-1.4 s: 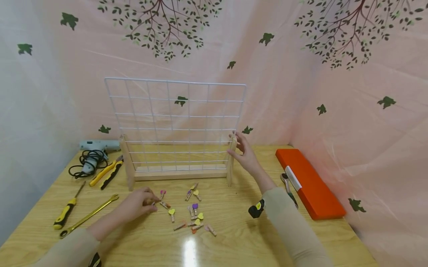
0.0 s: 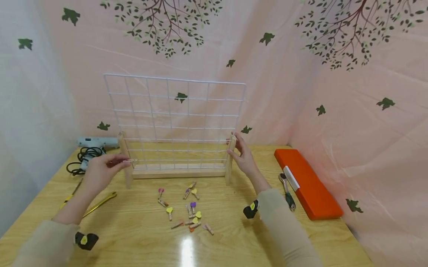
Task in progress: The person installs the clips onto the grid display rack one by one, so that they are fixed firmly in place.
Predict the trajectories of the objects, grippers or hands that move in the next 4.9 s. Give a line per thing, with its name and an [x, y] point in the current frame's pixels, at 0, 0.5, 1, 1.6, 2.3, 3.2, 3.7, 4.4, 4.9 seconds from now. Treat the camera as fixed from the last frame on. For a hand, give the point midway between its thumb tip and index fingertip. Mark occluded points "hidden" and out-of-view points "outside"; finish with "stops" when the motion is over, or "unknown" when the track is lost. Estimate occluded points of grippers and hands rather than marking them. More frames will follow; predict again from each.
pale blue heart clip: [132, 161] [113, 131] [118, 127] stops
magenta heart clip: [160, 193] [160, 193] [160, 193] [160, 193] [161, 192] [144, 164] [132, 144] [105, 115] [110, 116]
left hand: [131, 161] [110, 130] [114, 126] [132, 146] [165, 187] [160, 177] [135, 146] [101, 114] [108, 114]

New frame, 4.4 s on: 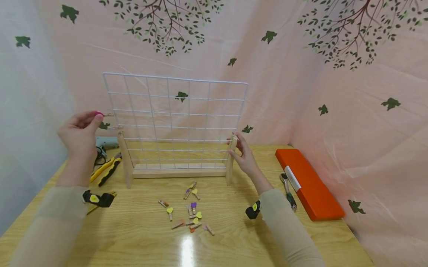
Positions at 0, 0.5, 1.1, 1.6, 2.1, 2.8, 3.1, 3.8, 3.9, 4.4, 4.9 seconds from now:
orange heart clip: [164, 204] [164, 204] [164, 204] [164, 204] [164, 204] [163, 203] [160, 195] [116, 122] [112, 114] [101, 97] [109, 96]
left hand: [100, 113] [107, 113] [110, 124] [156, 173] [169, 204] [168, 206] [165, 196] [121, 123] [109, 113] [96, 94] [102, 92]

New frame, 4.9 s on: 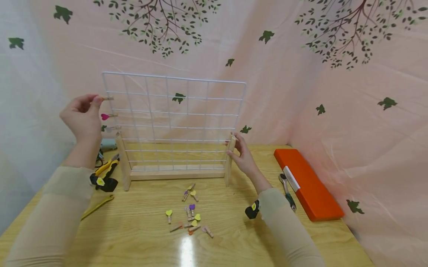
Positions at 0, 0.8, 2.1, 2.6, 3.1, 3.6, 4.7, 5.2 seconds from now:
yellow heart clip: [169, 215] [169, 215] [169, 212] [138, 148] [89, 79] [101, 79] [99, 83] [99, 83]
left hand: [98, 95] [137, 132] [170, 210] [138, 145] [83, 74] [96, 75] [184, 213] [184, 228]

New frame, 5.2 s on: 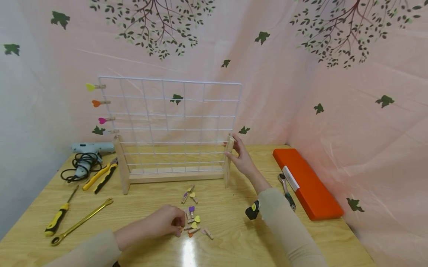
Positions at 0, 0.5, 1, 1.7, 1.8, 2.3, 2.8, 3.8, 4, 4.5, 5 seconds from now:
orange heart clip: [179, 229] [166, 172] [119, 86] [113, 72] stops
yellow heart clip: [192, 226] [192, 226] [192, 226] [192, 226] [192, 226] [192, 226] [192, 226] [189, 230] [184, 234] [178, 220] [149, 110]
left hand: [183, 231] [170, 177] [121, 81] [110, 63] [111, 63] [130, 86] [176, 179] [190, 230] [185, 235] [180, 220] [149, 106]

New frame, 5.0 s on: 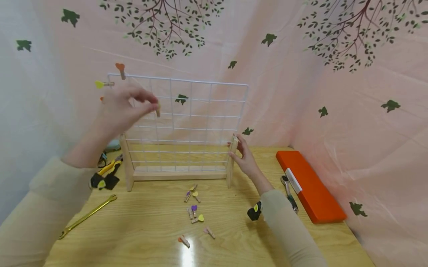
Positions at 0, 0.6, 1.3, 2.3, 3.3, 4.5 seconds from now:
yellow heart clip: [158, 110] [142, 72] stops
orange heart clip: [184, 241] [184, 241] [184, 241] [187, 241] [171, 134] [162, 75]
left hand: [159, 106] [142, 65] [173, 120] [188, 241] [174, 131] [163, 66]

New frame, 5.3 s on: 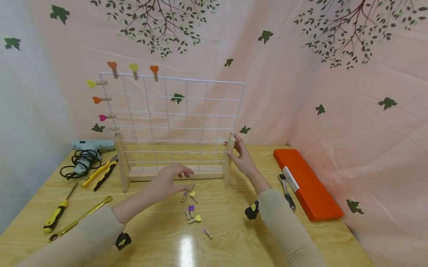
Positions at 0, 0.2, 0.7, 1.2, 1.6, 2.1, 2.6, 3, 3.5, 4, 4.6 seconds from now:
pale blue heart clip: [187, 214] [187, 214] [187, 214] [188, 201] [183, 162] [174, 73] [180, 74] stops
left hand: [193, 181] [192, 202] [188, 216] [189, 201] [184, 158] [176, 65] [184, 64] [183, 67] [194, 117] [196, 196] [196, 210]

